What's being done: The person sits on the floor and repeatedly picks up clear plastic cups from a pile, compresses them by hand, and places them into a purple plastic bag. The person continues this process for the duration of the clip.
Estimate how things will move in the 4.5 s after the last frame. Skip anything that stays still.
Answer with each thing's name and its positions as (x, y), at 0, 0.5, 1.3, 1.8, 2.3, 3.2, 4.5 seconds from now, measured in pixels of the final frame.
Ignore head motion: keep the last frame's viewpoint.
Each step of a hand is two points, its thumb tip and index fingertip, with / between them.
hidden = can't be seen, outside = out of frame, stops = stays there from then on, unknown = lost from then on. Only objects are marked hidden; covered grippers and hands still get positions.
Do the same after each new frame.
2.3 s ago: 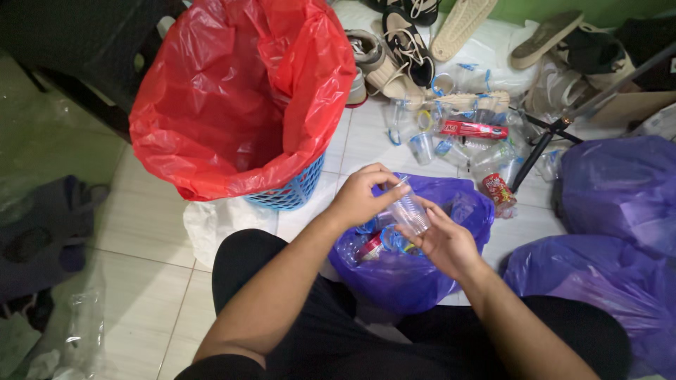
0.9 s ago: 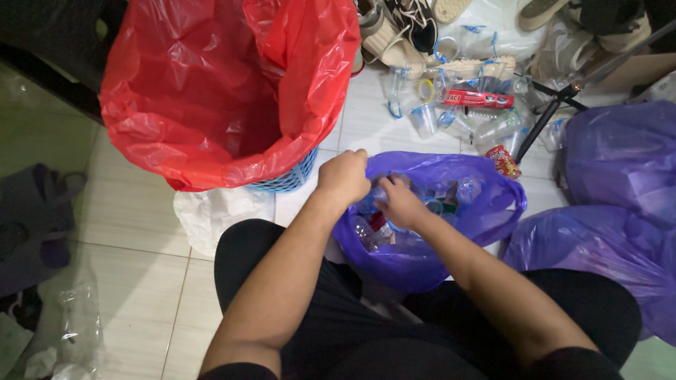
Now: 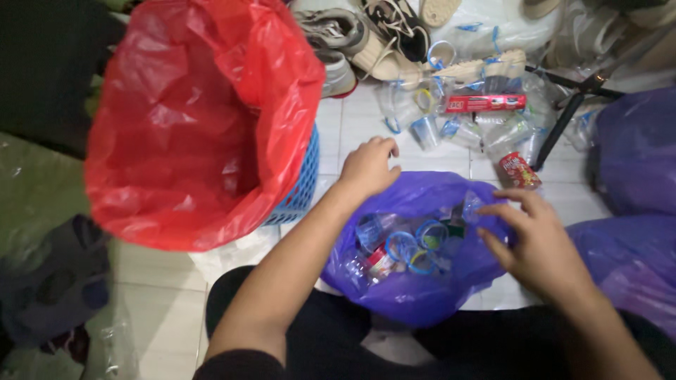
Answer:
clear plastic cup with blue rim: (393, 108) (393, 108) (390, 104) (434, 114) (384, 240) (390, 245) (375, 250)
left hand: (398, 171)/(393, 156) (399, 127)/(392, 101) (400, 126)/(382, 101) (430, 137)/(417, 81) (371, 271)/(384, 223) (380, 280)/(392, 232) (384, 272)/(386, 215)
right hand: (480, 231)/(481, 209) (491, 227)/(488, 207) (496, 224)/(493, 201) (488, 236)/(488, 220) (461, 255)/(458, 247) (427, 202)/(428, 195) (443, 270)/(441, 223)

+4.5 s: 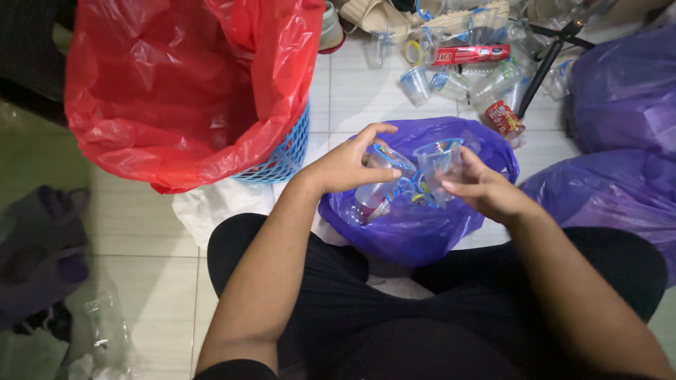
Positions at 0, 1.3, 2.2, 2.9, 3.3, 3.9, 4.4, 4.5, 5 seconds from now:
open purple plastic bag: (418, 192) (418, 192) (430, 194) (425, 182) (428, 180) (417, 188) (417, 192) (412, 191) (419, 188)
clear plastic cup with blue rim: (380, 175) (419, 182) (430, 189) hidden hidden hidden hidden hidden hidden
clear plastic cup with blue rim: (439, 169) (433, 185) (435, 189) hidden hidden hidden hidden hidden hidden
left hand: (395, 179)/(394, 131) (417, 156)/(419, 145) (366, 142)/(378, 125) (374, 143)/(386, 118) (372, 142)/(385, 120) (384, 119)/(379, 120) (379, 84)/(376, 87) (383, 76)/(380, 79) (380, 59)/(379, 54)
right hand: (446, 185)/(442, 148) (426, 195)/(423, 163) (434, 204)/(433, 173) (440, 153)/(448, 131) (437, 164)/(435, 140) (520, 161)/(507, 147) (528, 168)/(513, 153) (526, 170)/(510, 151) (514, 169)/(502, 149)

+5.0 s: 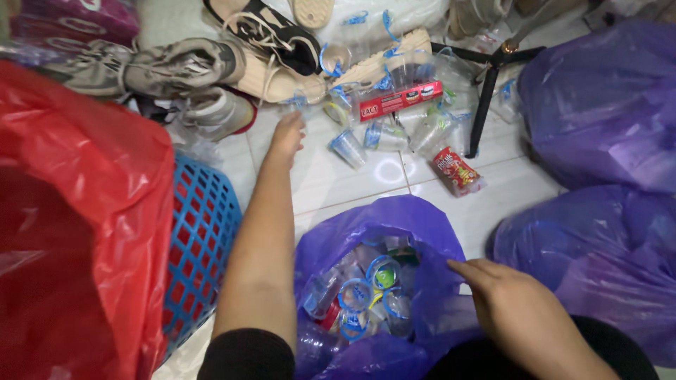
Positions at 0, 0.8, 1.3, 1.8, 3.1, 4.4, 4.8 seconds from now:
open purple plastic bag: (378, 290) (378, 290) (378, 290) (378, 290) (378, 290) (381, 296) (381, 311)
clear ribbed plastic cup: hidden (304, 92) (338, 168) outside (273, 341) (313, 352) (363, 334)
clear plastic cup with blue rim: hidden hidden hidden hidden (376, 279) (319, 350) (365, 328)
left hand: (300, 123)/(300, 113) (296, 108)/(301, 101) (321, 173)/(293, 154) outside/(259, 369) (270, 355)/(244, 309) (315, 367)/(281, 330) (381, 366)/(370, 328)
right hand: (471, 292)/(451, 261) (469, 290)/(451, 261) (443, 306)/(440, 279) (382, 285)/(378, 268) (398, 288)/(378, 249) (438, 310)/(422, 239) (483, 338)/(453, 279)

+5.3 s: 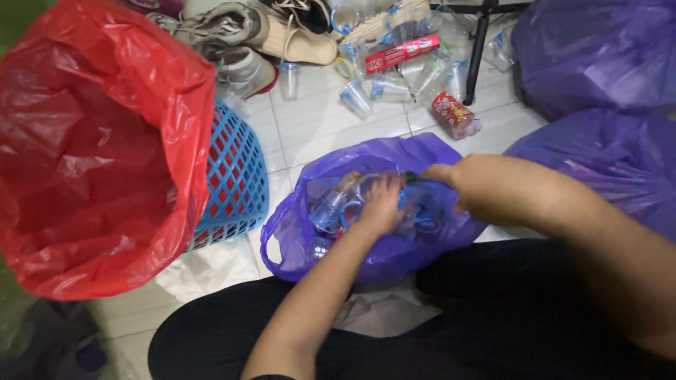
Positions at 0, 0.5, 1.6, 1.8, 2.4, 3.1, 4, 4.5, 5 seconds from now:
open purple plastic bag: (378, 211) (379, 214) (346, 203) (355, 200) (339, 181) (339, 189) (322, 241) stops
clear bottle with red label: (447, 107) (447, 107) (447, 107) (447, 107) (440, 101) (463, 97) (305, 167) (339, 186) (349, 172)
left hand: (408, 207)/(401, 183) (385, 218)/(384, 195) (253, 199)/(263, 187) (272, 207)/(283, 193) (276, 199)/(285, 179) (278, 201)/(284, 179) (313, 186)/(292, 144) (334, 228)/(309, 174) (320, 197)/(335, 182)
right hand: (461, 209)/(422, 173) (453, 219)/(420, 193) (421, 262)/(398, 245) (420, 231)/(399, 209) (446, 118)/(465, 90) (475, 107)/(486, 94) (341, 218)/(322, 171) (368, 163)/(358, 136) (386, 125)/(371, 111)

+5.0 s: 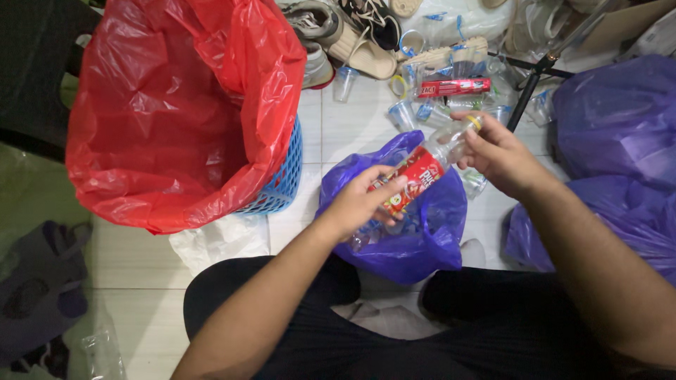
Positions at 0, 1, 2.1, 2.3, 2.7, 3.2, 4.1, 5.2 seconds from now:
open purple plastic bag: (396, 213) (389, 209) (401, 203) (406, 204) (413, 199) (413, 191) (401, 204) (383, 223)
clear plastic cup with green lid: (473, 184) (473, 184) (473, 184) (473, 184) (473, 184) (470, 180) (484, 100) (382, 177)
clear plastic cup with blue lid remnant: hidden hidden hidden hidden hidden hidden (479, 95) (385, 168)
left hand: (403, 179)/(408, 174) (344, 183)/(338, 167) (359, 185)/(354, 174) (360, 187)/(355, 176) (361, 187)/(355, 178) (356, 194)/(351, 183) (361, 175)/(356, 159) (397, 198)/(372, 151)
right hand: (468, 134)/(453, 120) (448, 157)/(460, 127) (326, 223)/(321, 215) (330, 227)/(324, 219) (436, 141)/(429, 131) (475, 196)/(477, 165) (480, 129)/(502, 91) (399, 177)/(382, 148)

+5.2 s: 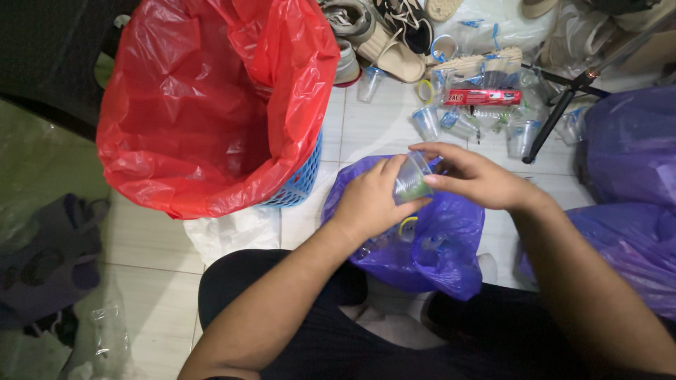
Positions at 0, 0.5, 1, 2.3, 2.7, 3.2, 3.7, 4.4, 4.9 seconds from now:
open purple plastic bag: (407, 229) (407, 229) (407, 229) (402, 222) (401, 221) (416, 213) (425, 187) stops
clear plastic cup with green lid: (411, 182) (394, 176) (384, 170) (368, 227) stops
clear plastic cup with blue lid remnant: (415, 172) (462, 128) (454, 139) (409, 199) hidden hidden hidden hidden hidden
clear plastic cup with blue rim: (521, 138) (521, 138) (521, 138) (521, 138) (521, 138) (521, 138) (516, 128) (518, 140) (532, 80)
left hand: (426, 204)/(403, 154) (393, 154)/(394, 154) (374, 143)/(389, 155) (347, 185)/(356, 169) (350, 183)/(358, 172) (353, 186)/(362, 180) (355, 187)/(359, 176) (354, 197)/(356, 184) (375, 176)/(371, 162)
right hand: (429, 183)/(413, 152) (495, 143)/(488, 98) (484, 149)/(475, 112) (409, 227)/(400, 185) (415, 232)/(403, 196) (429, 198)/(428, 179) (514, 129)/(526, 105) (517, 145)/(517, 125) (539, 79)/(549, 75)

